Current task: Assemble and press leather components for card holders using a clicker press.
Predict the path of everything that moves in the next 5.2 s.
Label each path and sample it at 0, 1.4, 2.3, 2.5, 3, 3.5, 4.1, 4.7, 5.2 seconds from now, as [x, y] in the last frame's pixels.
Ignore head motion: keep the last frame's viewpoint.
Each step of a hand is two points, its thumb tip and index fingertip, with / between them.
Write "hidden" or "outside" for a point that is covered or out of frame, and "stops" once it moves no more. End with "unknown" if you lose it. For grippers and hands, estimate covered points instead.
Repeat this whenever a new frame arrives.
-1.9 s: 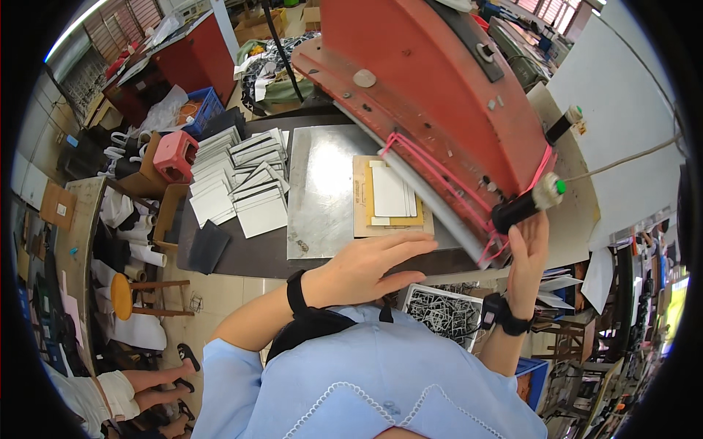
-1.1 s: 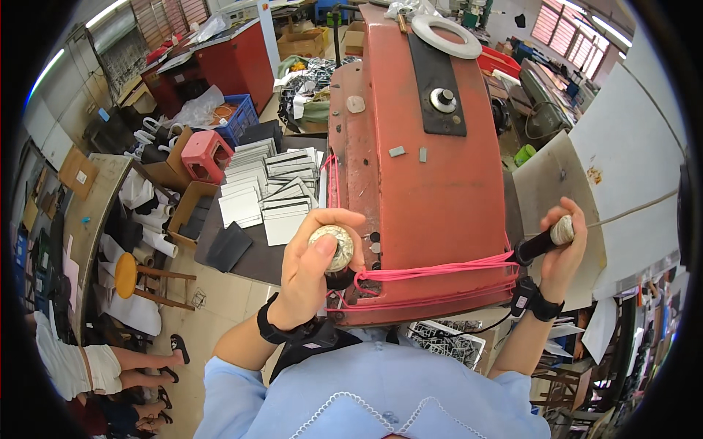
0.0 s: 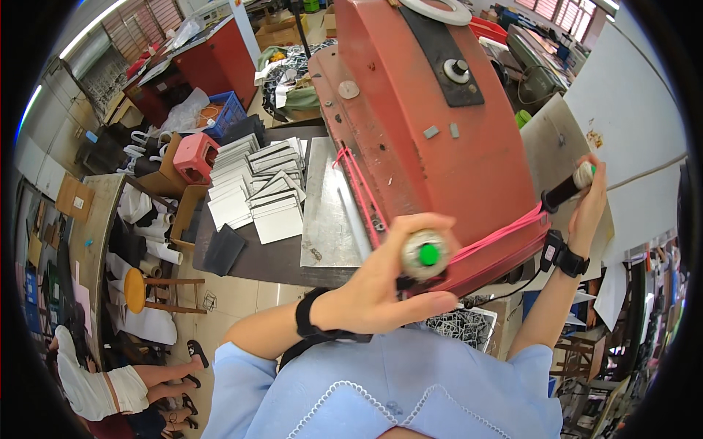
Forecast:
red clicker press swing arm: [428, 143] [460, 97] stops
black and white leather card holder: hidden [404, 208] [397, 214] [396, 217] [366, 248] [393, 258] [346, 250] [227, 245] [222, 251]
thin leather trim scrap: hidden hidden [398, 250] [430, 251] [467, 298] hidden hidden hidden hidden
left hand: [447, 305]/[442, 216] [392, 226]/[391, 208] [388, 214]/[385, 199] [384, 216]/[385, 207] [365, 242]/[364, 233] [384, 239]/[396, 220] [317, 252]/[319, 240] [229, 255]/[206, 241] [269, 230]/[256, 236]
right hand: [601, 168]/[590, 156] [419, 208]/[424, 215] [420, 214]/[423, 208] [424, 220]/[421, 211] [493, 306]/[493, 298] [422, 256]/[415, 247] [375, 247]/[369, 237] [390, 250]/[383, 243] [402, 253]/[395, 246]

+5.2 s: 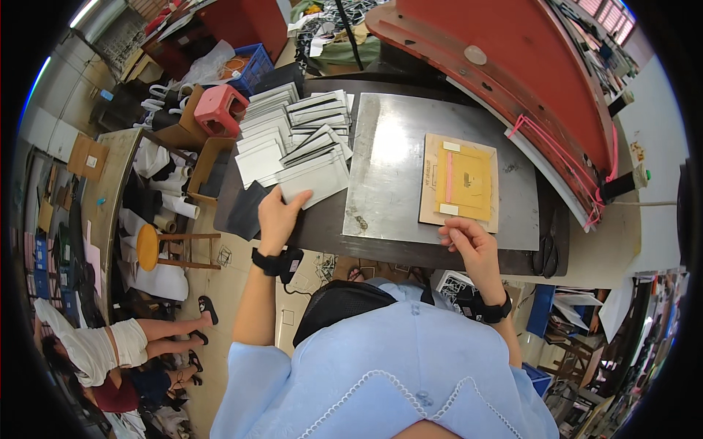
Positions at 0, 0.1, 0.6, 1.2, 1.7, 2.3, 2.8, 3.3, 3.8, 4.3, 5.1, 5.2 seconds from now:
black and white leather card holder: [313, 180] [311, 178] [421, 238] [467, 182] [462, 181] [461, 180] [461, 180] [459, 181] [457, 178] [462, 180] stops
left hand: [305, 190]/[289, 195] [292, 191]/[281, 196] [403, 225]/[404, 210] [435, 190]/[440, 173] [439, 194]/[446, 169] [442, 195]/[452, 171] [445, 199]/[458, 176] [447, 197]/[455, 175] [451, 195]/[459, 163] [449, 196]/[459, 161] [447, 202]/[455, 173] [446, 202]/[455, 173]
right hand: [453, 231]/[446, 222] [457, 233]/[450, 224] [452, 237]/[440, 236] [479, 189]/[481, 178] [474, 187]/[479, 174] [476, 188]/[481, 175] [470, 192]/[471, 169] [455, 197]/[465, 168] [461, 197]/[464, 169] [472, 221]/[471, 198] [479, 215]/[479, 198] [475, 213]/[477, 198]

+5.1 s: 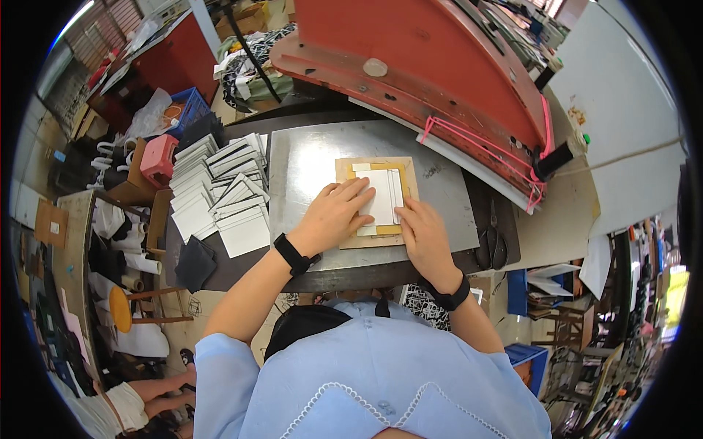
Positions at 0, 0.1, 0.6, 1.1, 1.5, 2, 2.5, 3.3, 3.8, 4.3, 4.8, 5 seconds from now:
red clicker press swing arm: [431, 71] [431, 71] [431, 71] [431, 68] [423, 78] [399, 113] [377, 141] [416, 110] [431, 81] [438, 82] stops
left hand: [369, 222]/[371, 191] [368, 222]/[372, 192] [363, 211]/[369, 186] [334, 261]/[339, 251] [393, 293]/[400, 272] [463, 326]/[458, 208] [277, 300]/[335, 254] [402, 245]/[409, 204] [371, 222]/[377, 192] [369, 222]/[376, 193] [362, 220]/[372, 191] [363, 219]/[370, 192]
right hand: [404, 227]/[400, 211] [400, 226]/[399, 211] [418, 213]/[422, 191] [546, 145]/[556, 139] [525, 197]/[544, 177] [595, 165]/[592, 150] [595, 171]/[570, 144] [588, 214]/[550, 182] [504, 202]/[523, 180] [401, 203]/[403, 193] [394, 202]/[392, 179] [389, 210]/[385, 187]

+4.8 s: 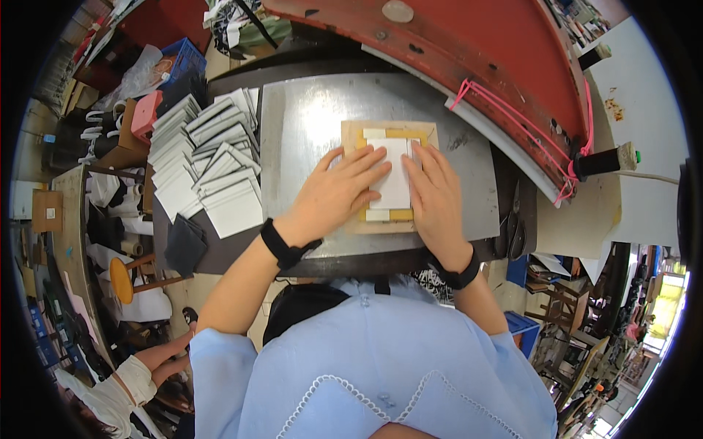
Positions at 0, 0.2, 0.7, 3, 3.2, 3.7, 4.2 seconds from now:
red clicker press swing arm: [472, 38] [472, 38] [472, 38] [409, 99] [402, 110] [402, 113] [440, 76]
left hand: [373, 198]/[387, 164] [375, 197]/[384, 164] [375, 205]/[378, 169] [281, 361]/[320, 292] [270, 350]/[306, 292] [251, 394]/[308, 290] [492, 345]/[539, 275]
right hand: [413, 180]/[413, 153] [406, 188]/[404, 161] [406, 191]/[401, 160] [632, 195]/[615, 163] [619, 196]/[601, 180] [618, 197]/[601, 165] [647, 203]/[641, 171]

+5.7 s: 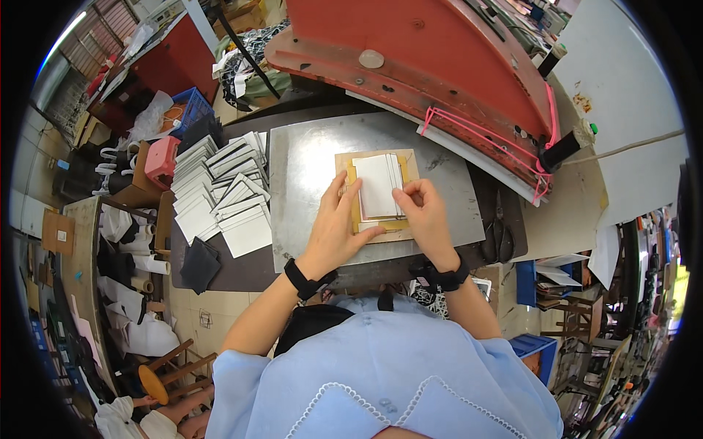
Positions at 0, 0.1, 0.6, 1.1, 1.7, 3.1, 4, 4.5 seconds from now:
black and white leather card holder: [378, 185] [382, 186] [355, 217] [342, 227] [382, 264] [350, 274] [351, 278] [345, 279]
thin leather trim scrap: hidden hidden [393, 171] [474, 237] hidden hidden hidden hidden
left hand: [370, 218]/[361, 189] [370, 216]/[366, 186] [337, 230]/[336, 200] [324, 241]/[325, 214] [371, 261]/[376, 219] [323, 276]/[327, 283] [324, 280]/[331, 285] [313, 276]/[323, 276]
right hand: [398, 193]/[404, 193] [404, 190]/[406, 189] [393, 227]/[393, 216] [475, 252]/[475, 244] [415, 262]/[413, 244] [379, 273]/[377, 272] [375, 274]/[373, 283] [374, 273]/[371, 270]

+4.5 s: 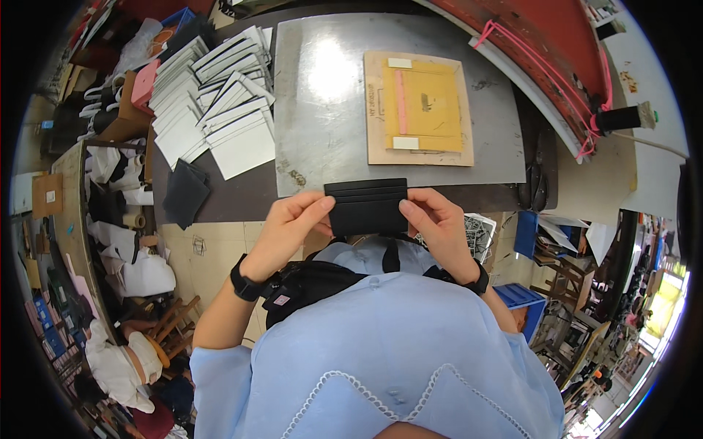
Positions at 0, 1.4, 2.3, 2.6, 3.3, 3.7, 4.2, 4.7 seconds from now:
black and white leather card holder: [367, 206] [306, 184] [190, 176] [181, 190] stops
black and white leather card holder: [242, 147] [242, 147] [242, 147] [243, 144] [403, 198] [429, 109] [422, 107] [420, 108]
left hand: [328, 201]/[339, 201] [262, 190]/[264, 169] [214, 170]/[180, 160] [240, 155]/[220, 162] [397, 174]/[399, 156] [390, 120]/[393, 99] [391, 124]/[396, 99] [395, 123]/[398, 90]
right hand: [405, 203]/[399, 198] [362, 162]/[354, 148] [406, 169]/[397, 159] [419, 171]/[410, 162] [430, 190]/[415, 188] [452, 113]/[446, 101] [436, 111]/[442, 90] [436, 110]/[441, 89]

